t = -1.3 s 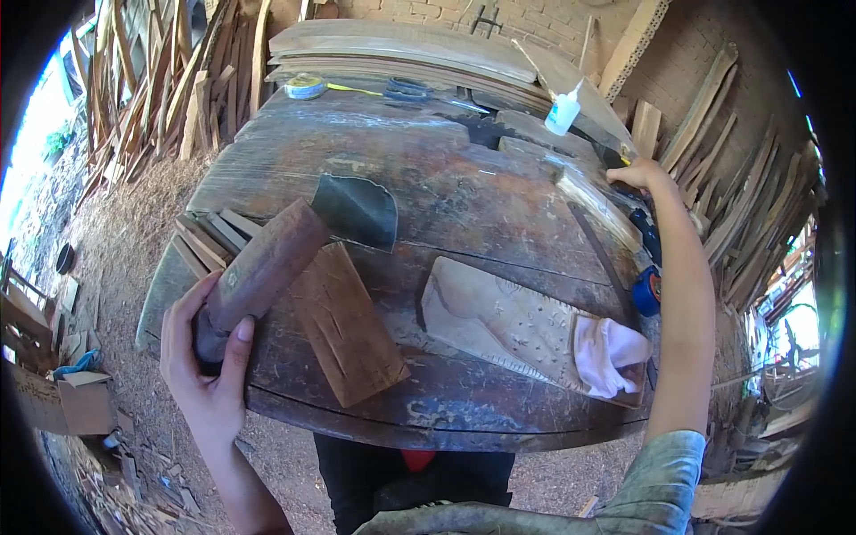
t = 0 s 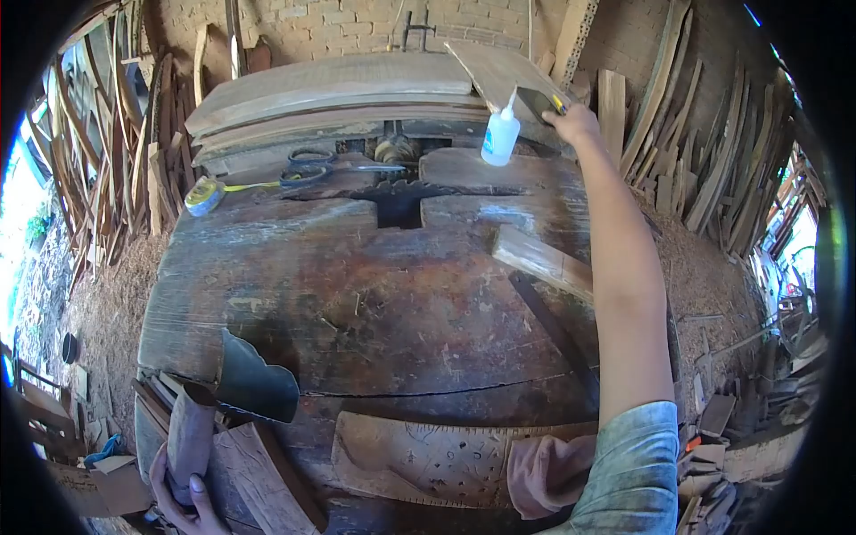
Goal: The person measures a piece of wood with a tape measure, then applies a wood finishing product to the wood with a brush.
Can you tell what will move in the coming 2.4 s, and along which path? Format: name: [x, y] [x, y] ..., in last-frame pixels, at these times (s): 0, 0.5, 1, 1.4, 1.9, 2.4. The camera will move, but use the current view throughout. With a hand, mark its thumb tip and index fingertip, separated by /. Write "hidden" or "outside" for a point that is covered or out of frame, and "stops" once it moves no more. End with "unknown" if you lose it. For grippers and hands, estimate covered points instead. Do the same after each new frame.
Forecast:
yellow-handled paintbrush: [559, 106] [622, 158] [652, 254] [670, 184] [647, 167] [558, 178]
left hand: [185, 476]/[158, 449] [185, 470]/[162, 444] [189, 476]/[165, 447] [189, 476]/[166, 447] [188, 471]/[164, 442] [342, 479]/[327, 424]
right hand: [547, 114]/[565, 115] [616, 183]/[632, 181] [651, 277]/[664, 273] [658, 156]/[682, 172] [640, 141]/[651, 152] [561, 158]/[568, 164]

